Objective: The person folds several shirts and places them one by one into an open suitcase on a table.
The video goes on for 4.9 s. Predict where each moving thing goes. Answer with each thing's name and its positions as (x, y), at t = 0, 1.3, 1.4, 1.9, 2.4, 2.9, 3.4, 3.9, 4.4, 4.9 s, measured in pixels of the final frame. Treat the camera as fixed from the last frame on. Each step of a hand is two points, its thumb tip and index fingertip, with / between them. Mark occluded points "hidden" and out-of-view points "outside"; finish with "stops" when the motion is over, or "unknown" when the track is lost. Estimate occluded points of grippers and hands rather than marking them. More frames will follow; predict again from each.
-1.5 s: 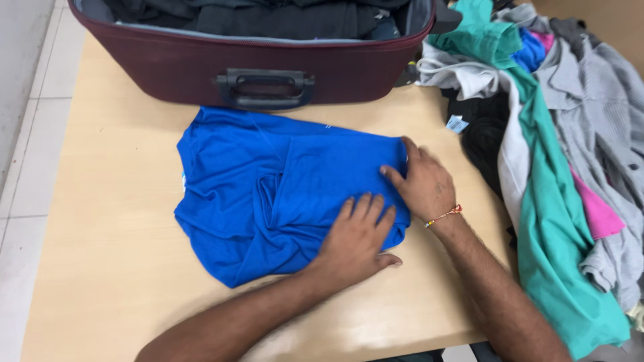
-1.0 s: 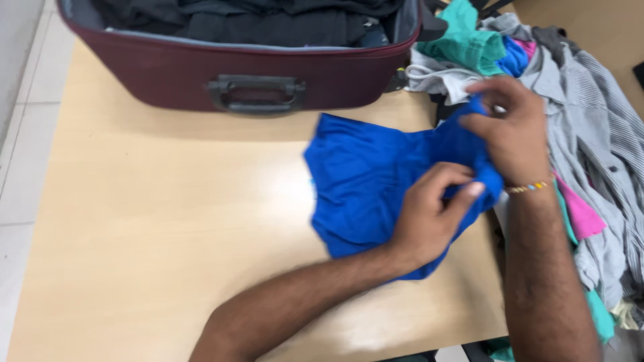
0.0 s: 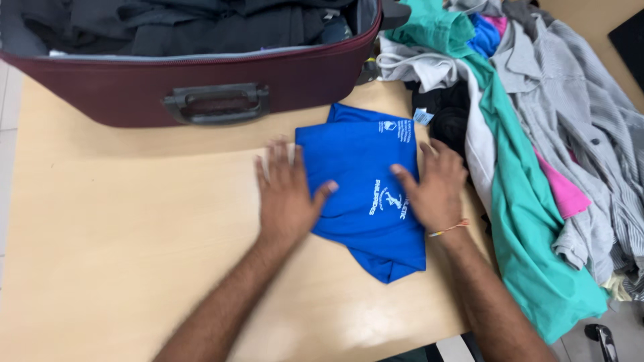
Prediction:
blue t-shirt with white print: (362, 189) outside outside (169, 10) (179, 9) (164, 15) stops
grey t-shirt: (551, 139) (551, 139) (551, 139) (551, 139) (551, 139) (565, 155) (370, 56) (253, 210) (261, 224) (256, 189)
left hand: (338, 189)/(302, 151) outside outside (170, 20)/outside (168, 19)/outside (178, 73)/(131, 19) (277, 91)/(297, 70) (95, 172)/(108, 152) (176, 184)/(166, 161) (171, 148)/(159, 130)
right hand: (387, 171)/(414, 146) outside outside (185, 37)/outside (198, 28)/outside (494, 49)/(513, 49) (329, 71)/(299, 3) (203, 311)/(195, 290) (359, 173)/(363, 163) (342, 141)/(338, 123)

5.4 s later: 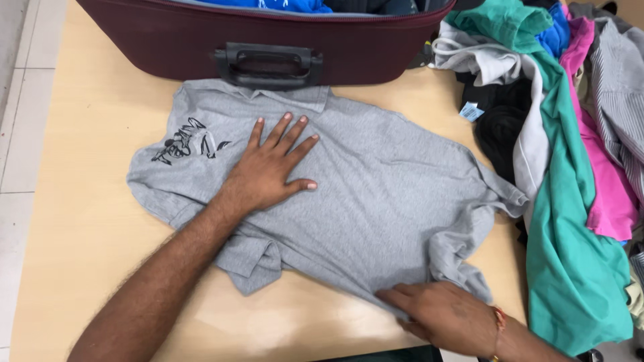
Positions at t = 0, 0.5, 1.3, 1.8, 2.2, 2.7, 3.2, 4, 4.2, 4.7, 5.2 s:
grey t-shirt: (327, 196) (328, 192) (330, 188) (311, 188) (312, 190) (302, 187) (312, 173) (318, 195) (279, 166) (262, 165) (257, 175)
left hand: (315, 188)/(314, 137) (243, 273)/(258, 247) (318, 176)/(325, 139) (270, 162)/(244, 129) (232, 135)/(200, 98) (209, 122)/(177, 105) (158, 65)/(144, 72) (310, 184)/(310, 133) (273, 155)/(268, 114) (390, 201)/(390, 185) (379, 232)/(367, 233)
right hand: (406, 319)/(386, 292) (436, 310)/(413, 288) (407, 191)/(404, 155) (443, 175)/(448, 162) (495, 240)/(466, 204) (452, 164)/(464, 144) (480, 124)/(467, 109) (398, 168)/(400, 131) (423, 160)/(426, 134) (452, 191)/(475, 151) (479, 241)/(457, 202)

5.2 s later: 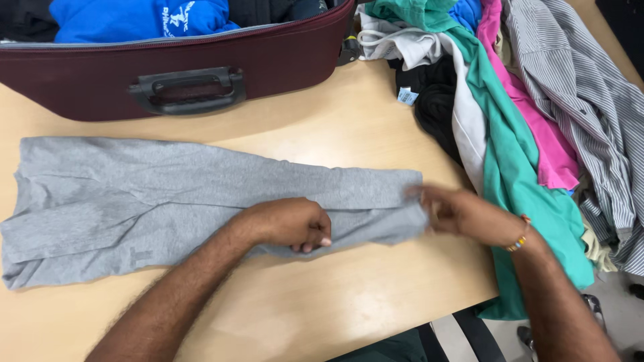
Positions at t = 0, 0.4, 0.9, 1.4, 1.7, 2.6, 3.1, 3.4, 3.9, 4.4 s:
grey t-shirt: (201, 206) (197, 210) (264, 201) (227, 206) (232, 210) (269, 195) (251, 205) (276, 196) (284, 179) (267, 194)
left hand: (334, 239)/(324, 242) (399, 257)/(399, 233) (432, 174)/(421, 161) (310, 189)/(296, 173) (344, 222)/(319, 166) (293, 162)/(301, 140) (309, 179)/(288, 144) (318, 165)/(294, 131) (202, 140)/(226, 125) (290, 166)/(270, 132)
right hand: (434, 228)/(408, 194) (392, 185)/(395, 166) (417, 106)/(417, 95) (323, 132)/(319, 115) (332, 172)/(332, 136) (324, 169)/(326, 144) (314, 192)/(320, 150) (355, 170)/(366, 140) (251, 245)/(249, 217) (275, 227)/(277, 179)

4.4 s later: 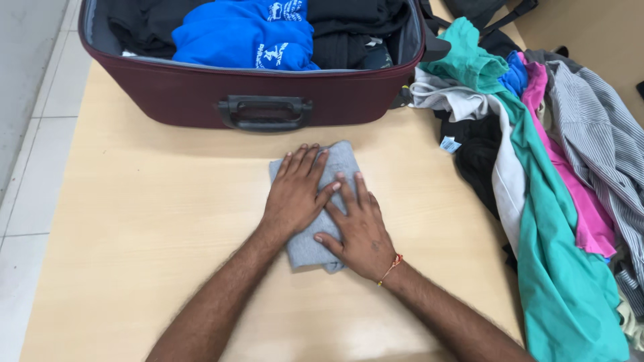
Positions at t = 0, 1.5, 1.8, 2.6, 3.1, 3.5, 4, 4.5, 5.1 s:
grey t-shirt: (317, 206) (166, 23) (173, 32) (167, 12) (166, 37) stops
striped shirt with dark collar: (604, 151) (604, 151) (604, 151) (604, 151) (604, 151) outside (469, 110) (335, 230) (319, 221)
left hand: (337, 184)/(321, 152) (131, 27)/(92, 6) outside/(127, 0) (187, 11)/outside (257, 94)/(233, 59) (257, 104)/(236, 65) (323, 173)/(295, 122) (264, 190)/(277, 165) (263, 281)/(278, 194)

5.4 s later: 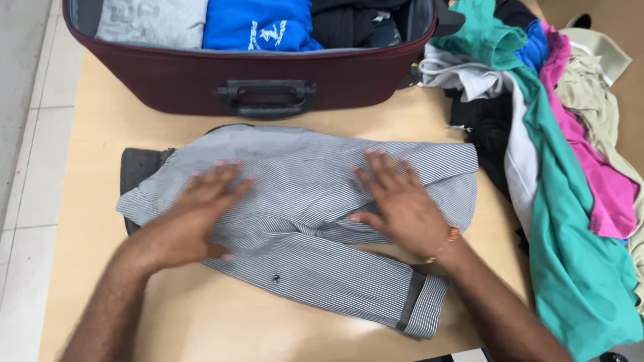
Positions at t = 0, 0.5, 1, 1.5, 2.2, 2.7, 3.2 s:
striped shirt with dark collar: (302, 206) (303, 199) (313, 200) (322, 181) stops
left hand: (238, 257)/(257, 176) (292, 205)/(290, 160) (326, 188)/(330, 161) (343, 184)/(331, 136) (362, 190)/(344, 147) (367, 199)/(349, 153) (392, 244)/(393, 234)
right hand: (349, 226)/(352, 171) (379, 264)/(382, 220) (414, 239)/(411, 211) (387, 185)/(397, 139) (386, 184)/(401, 144) (388, 237)/(385, 162) (408, 190)/(401, 147)

